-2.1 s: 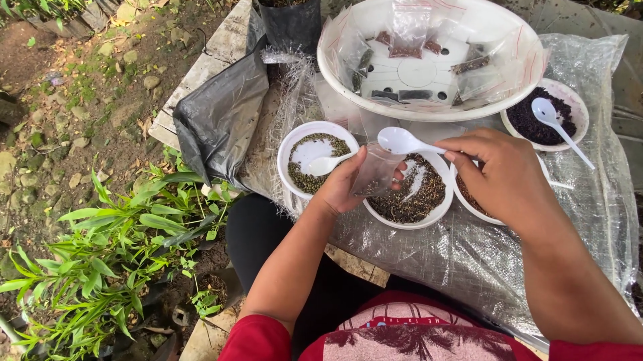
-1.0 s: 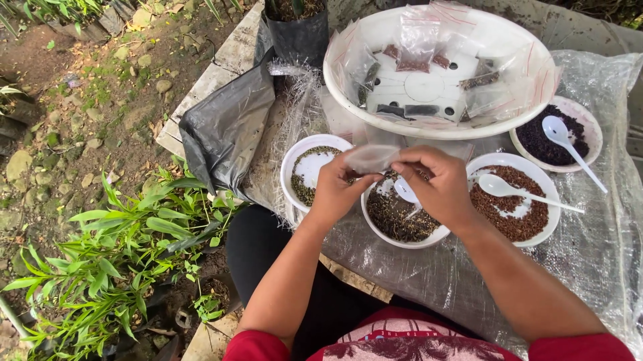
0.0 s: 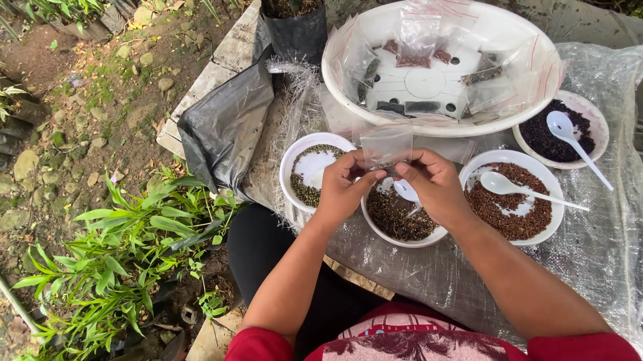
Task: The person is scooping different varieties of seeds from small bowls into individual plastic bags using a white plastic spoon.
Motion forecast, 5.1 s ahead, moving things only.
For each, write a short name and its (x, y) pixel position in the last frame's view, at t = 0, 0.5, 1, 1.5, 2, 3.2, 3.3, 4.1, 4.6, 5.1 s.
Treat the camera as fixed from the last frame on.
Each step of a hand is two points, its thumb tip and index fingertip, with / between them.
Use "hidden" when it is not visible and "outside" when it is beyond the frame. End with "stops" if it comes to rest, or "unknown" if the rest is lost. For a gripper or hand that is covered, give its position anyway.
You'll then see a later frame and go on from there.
small clear zip bag with mixed seeds: (387, 147) (392, 150) (392, 151) (387, 166) (392, 164) (385, 155) (386, 153) (388, 155) (385, 152) (498, 35)
left hand: (383, 173)/(378, 156) (381, 174)/(374, 154) (379, 172)/(377, 158) (382, 172)/(381, 167) (377, 174)/(378, 171) (378, 162)/(376, 163) (380, 165)/(377, 166) (378, 158)/(378, 161) (381, 159)/(384, 160) (369, 153)/(373, 147)
right hand: (397, 164)/(393, 157) (392, 174)/(394, 162) (393, 174)/(395, 165) (393, 175)/(392, 167) (392, 172)/(391, 162) (467, 95)/(504, 85) (465, 95)/(491, 78) (475, 105)/(469, 102) (395, 159)/(380, 137) (492, 28)/outside

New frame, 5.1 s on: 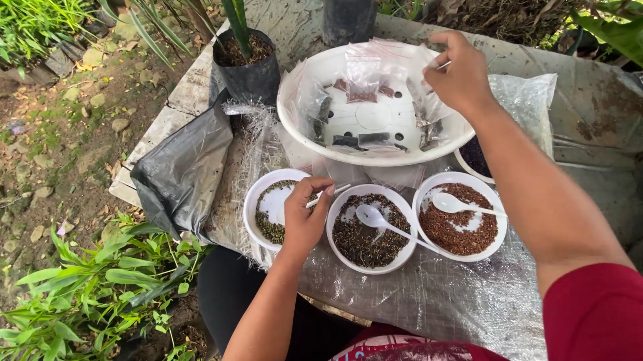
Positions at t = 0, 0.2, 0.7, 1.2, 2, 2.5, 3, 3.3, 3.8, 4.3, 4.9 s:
small clear zip bag with mixed seeds: (432, 75) (434, 79) (434, 90) (434, 100) stops
small clear zip bag for green seeds: hidden hidden hidden (306, 159) (312, 187) (319, 189) (329, 196) (328, 197) (327, 200) (342, 210) (341, 185)
left hand: (331, 189)/(334, 183) (329, 188)/(332, 181) (281, 176)/(283, 168) (285, 178)/(288, 167) (299, 185)/(290, 160) (307, 195)/(304, 172) (350, 215)/(330, 170) (350, 216)/(327, 171) (350, 213)/(327, 174) (362, 228)/(349, 189) (334, 211)/(322, 170)
right hand: (426, 70)/(432, 39) (437, 78)/(455, 44) (411, 101)/(404, 96) (330, 197)/(322, 190) (330, 198)/(319, 177) (332, 212)/(319, 200) (339, 204)/(340, 190) (339, 206)/(339, 187) (339, 199)/(331, 193) (343, 209)/(343, 212) (350, 202)/(352, 188)

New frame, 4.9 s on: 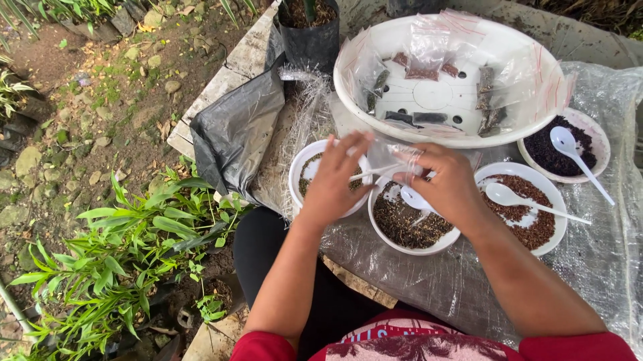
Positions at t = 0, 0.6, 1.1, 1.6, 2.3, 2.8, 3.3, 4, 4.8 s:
white plastic spoon: (360, 175) (360, 175) (338, 182) (362, 164) (346, 189) (344, 172) (354, 158) (346, 174) (350, 150)
small clear zip bag for green seeds: (390, 158) (345, 165) (292, 162) (296, 172) (302, 175) (323, 180) (299, 163) (302, 175) (319, 178)
left hand: (377, 184)/(374, 139) (366, 174)/(347, 140) (311, 171)/(290, 137) (310, 179)/(303, 152) (316, 184)/(303, 155) (333, 192)/(325, 158) (304, 167)/(302, 139) (271, 161)/(315, 143) (291, 162)/(338, 158)
right hand: (397, 176)/(401, 163) (385, 173)/(377, 164) (363, 179)/(352, 176) (393, 169)/(378, 168) (363, 192)/(356, 191) (366, 179)/(359, 174) (377, 161)/(368, 155) (367, 181)/(354, 176) (376, 158)/(364, 149)

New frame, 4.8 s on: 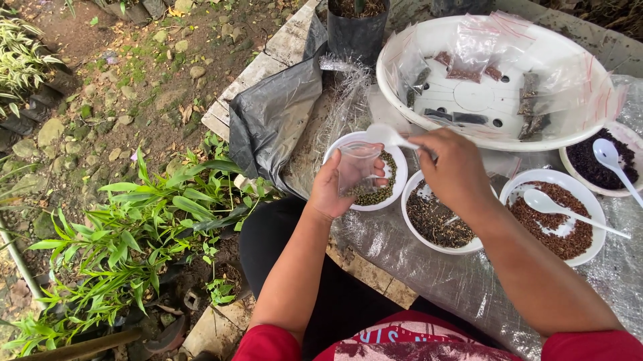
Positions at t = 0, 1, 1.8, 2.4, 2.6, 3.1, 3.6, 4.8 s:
white plastic spoon: (398, 140) (390, 173) stops
small clear zip bag for green seeds: (359, 167) (380, 143) (380, 148) (384, 140) (382, 145) (387, 148) (396, 150) (419, 57)
left hand: (334, 149)/(379, 149) (383, 169)/(380, 156) (377, 160)/(380, 154) (367, 157)/(368, 133) (371, 159)/(368, 136) (368, 157)/(361, 132) (368, 156)/(359, 130) (367, 126)/(365, 108)
right hand: (421, 152)/(408, 142) (392, 165)/(392, 151) (394, 164)/(393, 156) (396, 155)/(393, 150) (397, 158)/(395, 152) (397, 162)/(399, 155) (394, 166)/(397, 152) (433, 47)/(436, 40)

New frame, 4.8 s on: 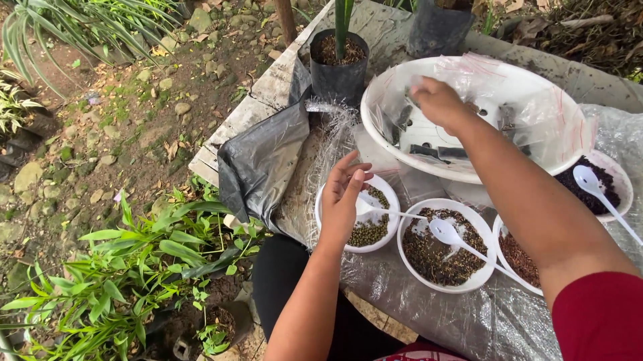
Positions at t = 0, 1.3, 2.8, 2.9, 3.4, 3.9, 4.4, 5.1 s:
small clear zip bag for green seeds: (402, 98) (395, 113) stops
small clear zip bag for green seeds: hidden (485, 197) (448, 225) (450, 230) (457, 207) (452, 230) (392, 210) (326, 201)
left hand: (359, 172)/(355, 153) (384, 183)/(389, 172) (467, 246)/(451, 198) (470, 252)/(459, 209) (403, 210)/(412, 177) (468, 248)/(465, 208) (417, 221)/(398, 184) (339, 205)/(329, 181)
right hand: (414, 89)/(415, 81) (502, 216)/(492, 214) (460, 232)/(453, 221) (460, 233)/(450, 228) (479, 231)/(475, 207) (457, 235)/(452, 219) (452, 222)/(444, 205) (390, 209)/(385, 200)

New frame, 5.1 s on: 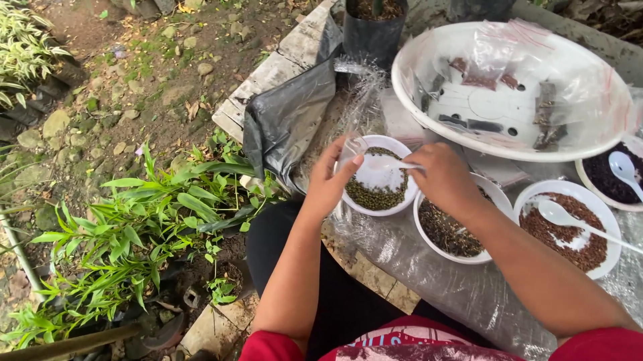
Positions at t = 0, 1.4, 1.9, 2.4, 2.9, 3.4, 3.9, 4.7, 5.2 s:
white plastic spoon: (394, 164) (416, 167) (395, 192) (401, 183) (414, 171) (425, 156) hidden hidden hidden
small clear zip bag for green seeds: (350, 152) (350, 152) (347, 148) (360, 158) (380, 173) (359, 154) (377, 165) (431, 161) (416, 162)
left hand: (363, 156)/(354, 134) (365, 154)/(351, 137) (362, 146)/(346, 132) (380, 172)/(362, 134) (387, 188)/(383, 149) (361, 154)/(364, 127) (349, 161)/(377, 123) (409, 177)/(406, 163) (403, 179)/(400, 173)
right hand: (411, 174)/(407, 164) (445, 174)/(429, 169) (418, 204)/(411, 202) (413, 190)/(406, 189) (431, 177)/(424, 171) (439, 168)/(432, 157) (393, 181)/(391, 175) (414, 189)/(416, 174) (414, 190)/(414, 166)

